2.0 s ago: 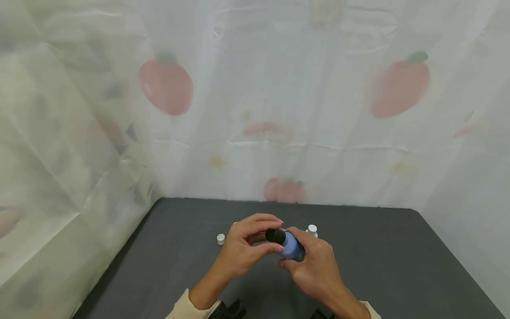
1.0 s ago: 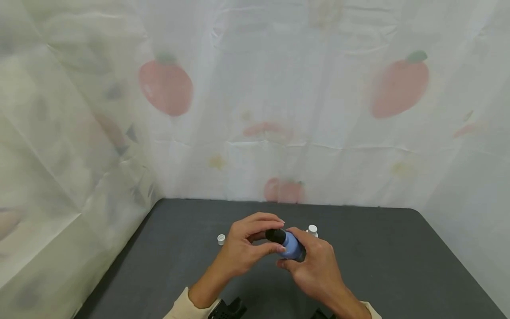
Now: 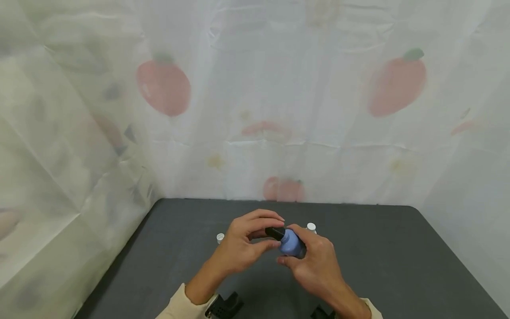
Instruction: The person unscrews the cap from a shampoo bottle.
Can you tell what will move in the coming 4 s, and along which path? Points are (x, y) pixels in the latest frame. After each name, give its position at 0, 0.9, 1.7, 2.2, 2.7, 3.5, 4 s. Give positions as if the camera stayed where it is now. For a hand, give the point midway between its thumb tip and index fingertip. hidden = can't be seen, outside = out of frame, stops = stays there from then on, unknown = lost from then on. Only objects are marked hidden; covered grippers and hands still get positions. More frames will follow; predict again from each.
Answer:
blue shampoo bottle: (292, 245) (292, 245) (291, 244) (289, 241) (288, 240) (287, 236) (285, 235)
left hand: (278, 238) (277, 240) (273, 235) (271, 234) (271, 230) (267, 233) (266, 233)
right hand: (274, 247) (274, 247) (274, 247) (276, 243) (275, 240) (275, 237) (273, 235)

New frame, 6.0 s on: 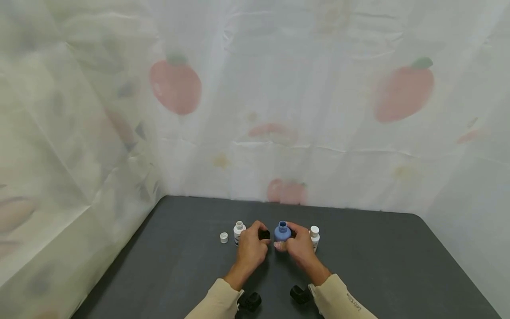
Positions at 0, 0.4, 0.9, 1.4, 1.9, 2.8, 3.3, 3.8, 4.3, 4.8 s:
left hand: (262, 237) (261, 236) (260, 237) (259, 237) (259, 238) (258, 241) (258, 241) (263, 235) (285, 227) (307, 227)
right hand: (272, 235) (270, 236) (269, 237) (268, 238) (268, 241) (269, 241) (272, 237) (276, 235) (293, 232) (314, 230)

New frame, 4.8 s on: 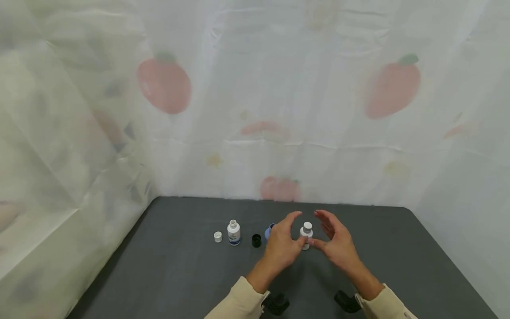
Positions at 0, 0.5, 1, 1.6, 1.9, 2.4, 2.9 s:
left hand: (299, 225) (306, 225) (307, 225) (306, 227) (308, 227) (309, 222) (308, 219)
right hand: (307, 227) (304, 232) (299, 239) (300, 239) (302, 238) (304, 236) (300, 228)

